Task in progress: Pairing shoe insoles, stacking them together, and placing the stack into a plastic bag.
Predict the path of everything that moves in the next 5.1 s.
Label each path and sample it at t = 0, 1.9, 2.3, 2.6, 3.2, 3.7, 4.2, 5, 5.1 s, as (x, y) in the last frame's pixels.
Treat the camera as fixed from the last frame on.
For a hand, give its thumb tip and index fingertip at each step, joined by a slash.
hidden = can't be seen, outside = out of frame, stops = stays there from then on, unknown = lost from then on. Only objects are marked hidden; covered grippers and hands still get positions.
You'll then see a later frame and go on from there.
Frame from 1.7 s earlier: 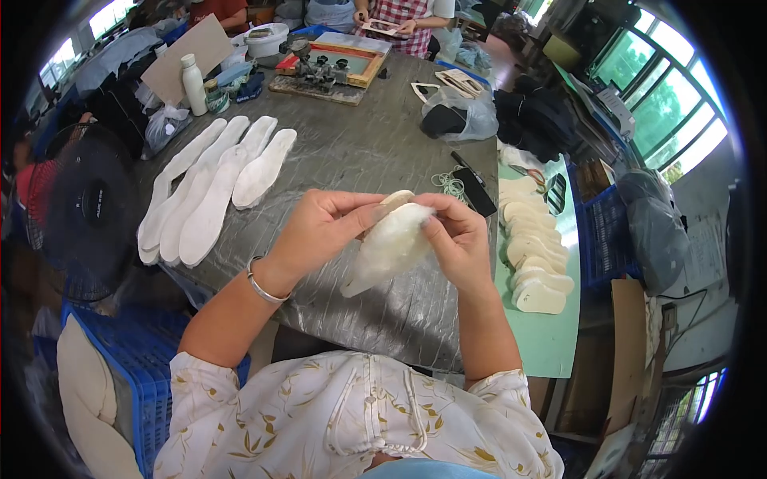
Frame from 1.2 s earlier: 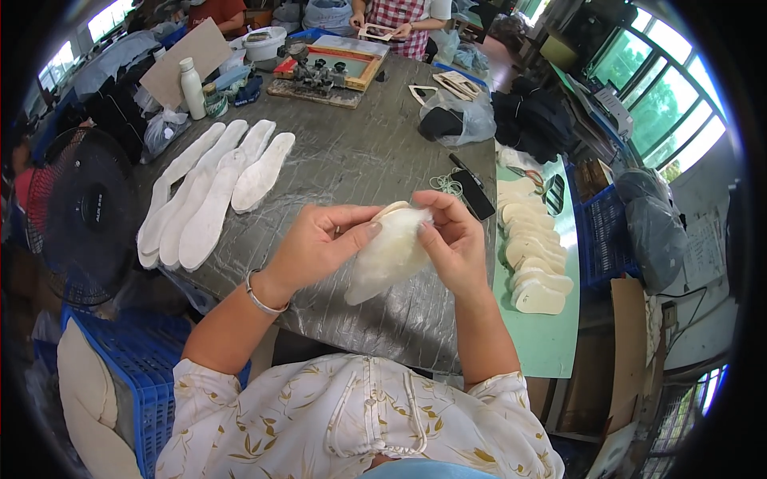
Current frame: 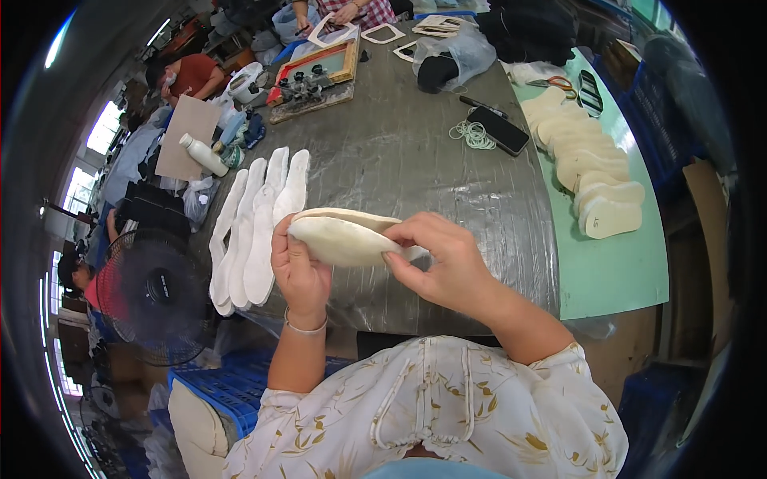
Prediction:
pair of cream fleece insoles: (350, 238) (370, 244) (374, 249) (376, 249) (367, 256) (374, 258) (381, 251) (414, 263) (412, 265)
left hand: (295, 236)/(301, 213) (315, 248)/(311, 234) (301, 248)/(296, 234) (296, 244)/(290, 234) (315, 257)/(309, 241) (347, 261)/(346, 245) (361, 254)/(358, 229) (401, 272)/(410, 259) (406, 273)/(412, 260)
right hand: (395, 255)/(394, 239) (420, 244)/(424, 237) (430, 252)/(431, 231) (438, 256)/(434, 237) (418, 258)/(414, 246) (402, 267)/(397, 253) (407, 256)/(404, 244) (479, 255)/(474, 226) (476, 256)/(471, 240)

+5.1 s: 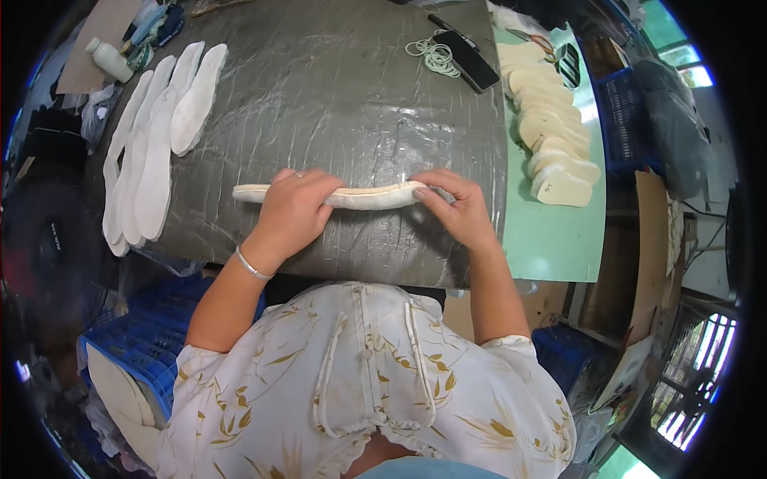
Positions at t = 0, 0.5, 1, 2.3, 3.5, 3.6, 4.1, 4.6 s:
pair of cream fleece insoles: (338, 196) (333, 201) (315, 203) (373, 192) (346, 158) (371, 181) (384, 198) (386, 196)
left hand: (328, 205)/(338, 191) (323, 205)/(323, 195) (284, 212)/(286, 201) (369, 199)/(378, 187) (294, 148)/(290, 111) (329, 163)/(313, 121) (332, 192)/(337, 184) (353, 191)/(356, 182)
right hand: (420, 197)/(416, 176) (393, 205)/(393, 175) (357, 204)/(357, 186) (420, 209)/(421, 177) (384, 177)/(383, 167) (382, 183)/(382, 176) (440, 210)/(440, 202) (445, 214)/(445, 206)

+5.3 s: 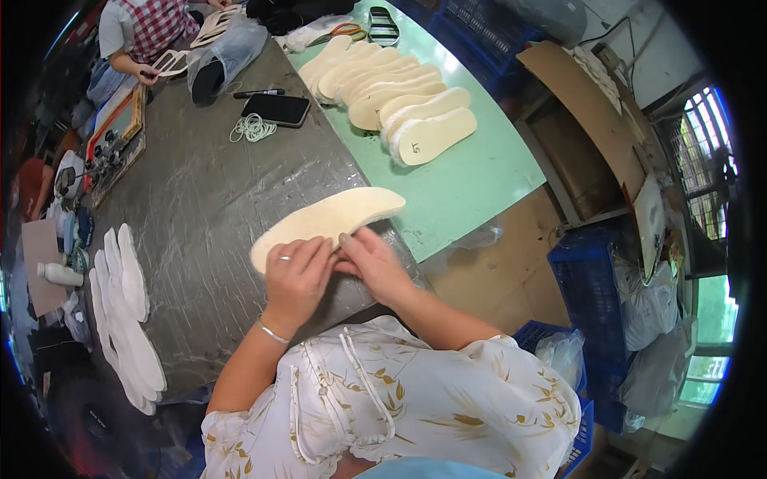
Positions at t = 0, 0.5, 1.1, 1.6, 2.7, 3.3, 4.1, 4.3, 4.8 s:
pair of cream fleece insoles: (326, 223) (455, 144) (432, 115) (416, 116) (427, 117) (447, 140) (433, 147) (421, 131) (424, 147)
stack of cream fleece insoles: (393, 98) (393, 98) (393, 98) (393, 98) (393, 98) (435, 142) (426, 137) (413, 128) (414, 132)
left hand: (329, 265)/(328, 245) (312, 280)/(312, 263) (279, 294)/(277, 281) (250, 312)/(244, 299) (268, 273)/(247, 244) (413, 165)/(398, 118) (401, 147)/(390, 112) (397, 137)/(385, 107) (392, 146)/(388, 104)
right hand: (347, 240)/(335, 226) (464, 156)/(472, 152) (413, 135)/(427, 130) (422, 136)/(425, 135) (435, 133)/(434, 104) (422, 159)/(416, 116) (407, 94)/(408, 94) (390, 77)/(394, 71) (397, 79)/(393, 63)

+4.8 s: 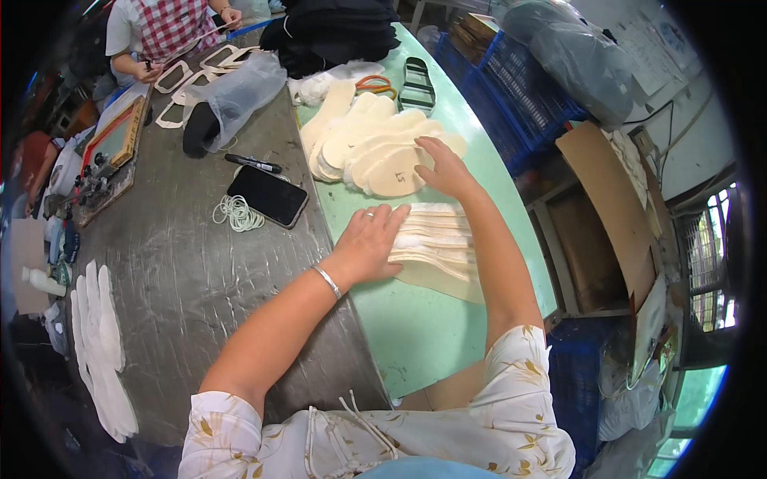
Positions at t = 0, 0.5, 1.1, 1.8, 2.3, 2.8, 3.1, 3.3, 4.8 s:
stack of cream fleece insoles: (425, 243) (427, 248) (428, 248) (314, 314) (269, 317) (282, 320) (286, 324) (286, 325) (276, 327)
pair of cream fleece insoles: (389, 141) (389, 141) (382, 178) (248, 313) (193, 329) (185, 327) (194, 323) (196, 298) (207, 322)
left hand: (395, 265)/(401, 213) (390, 268)/(392, 219) (395, 269)/(400, 228) (265, 389)/(250, 356) (267, 401)/(224, 340) (269, 406)/(232, 349) (270, 405)/(237, 343) (271, 407)/(235, 339) (267, 407)/(236, 334)
right hand: (420, 170)/(418, 146) (413, 205)/(410, 198) (401, 193)/(406, 175) (246, 314)/(261, 276) (199, 315)/(213, 299) (213, 311)/(227, 291) (236, 301)/(238, 286) (228, 265)/(220, 249) (249, 298)/(249, 276)

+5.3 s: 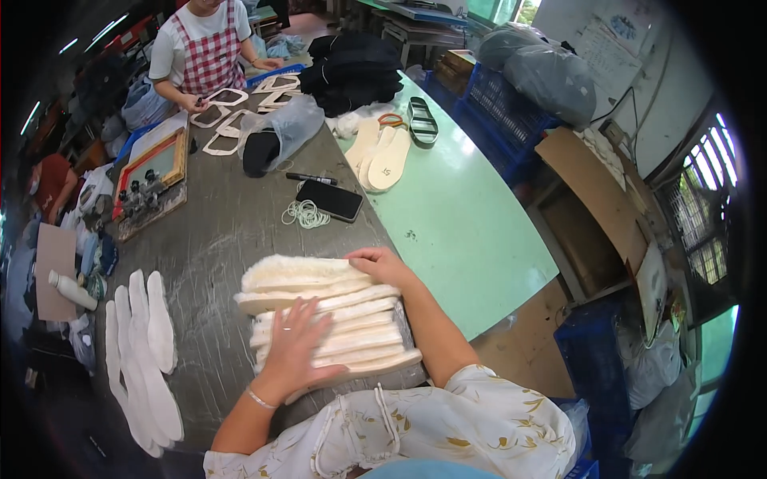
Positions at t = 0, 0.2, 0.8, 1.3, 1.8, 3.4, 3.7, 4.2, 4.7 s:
stack of cream fleece insoles: (330, 323) (326, 329) (334, 327) (333, 328) (334, 333) (321, 331) (198, 331) (212, 329) (235, 327)
pair of cream fleece insoles: (312, 272) (306, 273) (319, 265) (320, 274) (330, 277) hidden hidden hidden hidden
pale green rubber band: hidden hidden hidden hidden hidden hidden (306, 208) (311, 184) (305, 222)
left hand: (333, 365)/(319, 313) (240, 290)/(226, 264) (271, 277)/(270, 261) (296, 309)/(287, 275) (309, 319)/(308, 280) (316, 357)/(294, 322) (212, 348)/(203, 322) (210, 357)/(228, 324) (202, 353)/(218, 321)
right hand: (351, 263)/(343, 261) (355, 264)/(348, 262) (359, 251)/(352, 244) (364, 269)/(356, 248) (349, 379)/(321, 346) (332, 273)/(322, 251) (317, 217)/(318, 216) (314, 194)/(317, 194) (267, 322)/(257, 315)

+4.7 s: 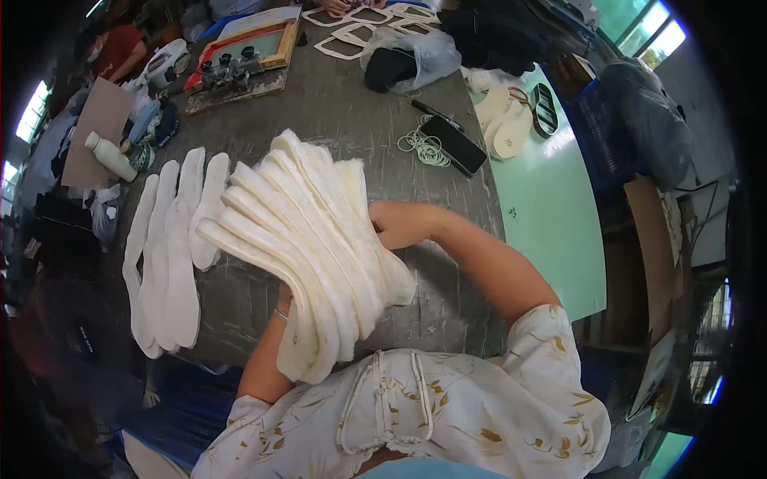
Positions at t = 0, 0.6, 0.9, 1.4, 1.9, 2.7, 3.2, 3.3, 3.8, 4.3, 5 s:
stack of cream fleece insoles: (312, 245) (276, 242) (283, 226) (384, 213) (402, 205) (498, 281) (546, 395) (536, 401) (491, 368) (478, 365) (464, 363)
pale green rubber band: (421, 159) (398, 201) (397, 184) (430, 93) (408, 219) (530, 361) (551, 391) (541, 397) hidden hidden hidden
clear plastic bag: hidden hidden hidden hidden hidden (522, 337) (522, 337) (518, 334) (518, 332) (502, 340) (496, 346)
left hand: (264, 265)/(289, 233) (292, 249)/(316, 215) (308, 244)/(327, 209) (370, 251)/(383, 196) (405, 213)/(405, 195) (478, 271)/(484, 227) (490, 384)/(506, 362) (469, 364)/(484, 346) (440, 387)/(442, 383) (438, 396)/(441, 396) (452, 401)/(457, 405)
right hand: (356, 251)/(341, 239) (417, 190)/(409, 195) (435, 167)/(417, 156) (454, 113)/(418, 98) (445, 266)/(425, 241) (515, 322)/(509, 259) (549, 418)/(545, 390) (539, 422)/(534, 397) (505, 385)/(497, 370) (493, 372)/(488, 365) (470, 364)/(460, 358)

